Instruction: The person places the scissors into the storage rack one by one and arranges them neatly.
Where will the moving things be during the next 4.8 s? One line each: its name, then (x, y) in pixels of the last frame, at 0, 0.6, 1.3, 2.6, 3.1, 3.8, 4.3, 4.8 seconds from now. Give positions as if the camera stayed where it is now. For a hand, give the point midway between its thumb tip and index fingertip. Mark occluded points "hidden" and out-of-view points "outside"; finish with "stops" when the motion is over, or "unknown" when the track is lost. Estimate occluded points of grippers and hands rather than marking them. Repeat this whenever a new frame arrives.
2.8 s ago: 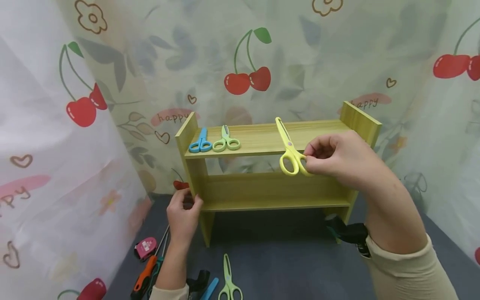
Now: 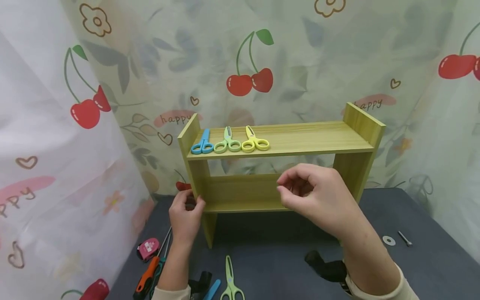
light green scissors: (230, 283) (230, 283) (230, 283) (230, 283) (231, 283) (231, 283) (230, 284) (240, 281)
right hand: (279, 189) (279, 226) (268, 246) (236, 271) (237, 282) (239, 287) (241, 287) (254, 281)

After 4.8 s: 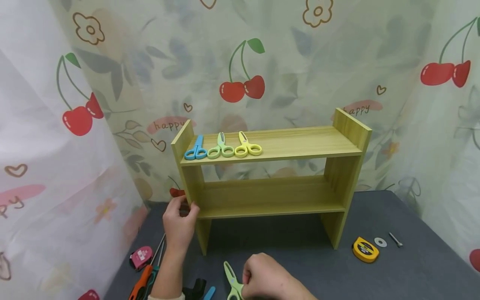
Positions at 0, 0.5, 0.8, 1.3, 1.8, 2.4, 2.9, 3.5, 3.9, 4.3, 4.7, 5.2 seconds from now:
light green scissors: (235, 286) (252, 275) (261, 266) (280, 255) (300, 244) (317, 229) (322, 208) (316, 176) (309, 157) (295, 142) (278, 138) (274, 143)
right hand: (249, 285) (267, 272) (277, 265) (296, 257) (316, 250) (329, 238) (334, 217) (330, 185) (321, 166) (307, 149) (291, 145) (286, 148)

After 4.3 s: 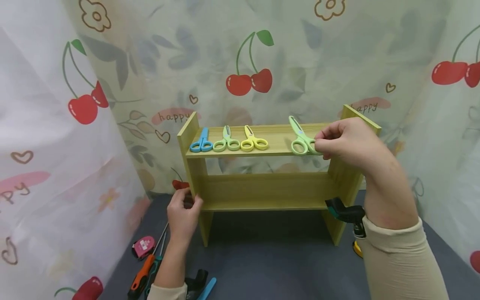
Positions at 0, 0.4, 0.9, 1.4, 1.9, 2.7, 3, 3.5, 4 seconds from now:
light green scissors: (302, 138) (285, 133) (280, 138) stops
right hand: (314, 146) (298, 141) (293, 145) (302, 141) (308, 148) (320, 196) (319, 210) (293, 226) (250, 251)

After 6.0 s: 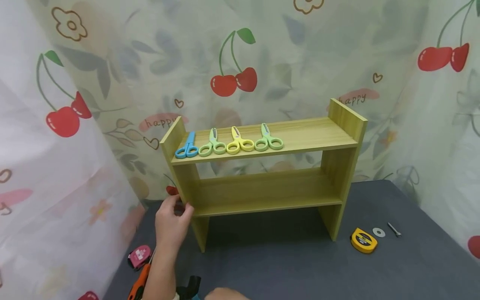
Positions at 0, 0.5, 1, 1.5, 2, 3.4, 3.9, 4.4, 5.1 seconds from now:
blue scissors with blade cover: (197, 298) (211, 293) (229, 288) (250, 281) (277, 257) (347, 202) (347, 165) (314, 138) (294, 131)

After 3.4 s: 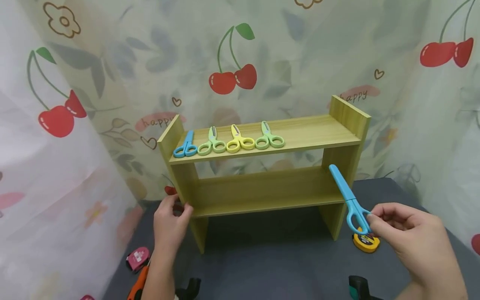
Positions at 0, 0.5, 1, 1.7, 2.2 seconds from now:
blue scissors with blade cover: (350, 201) (351, 163) (316, 136) (296, 129) (295, 134)
right hand: (362, 217) (364, 180) (331, 147) (309, 137) (307, 141)

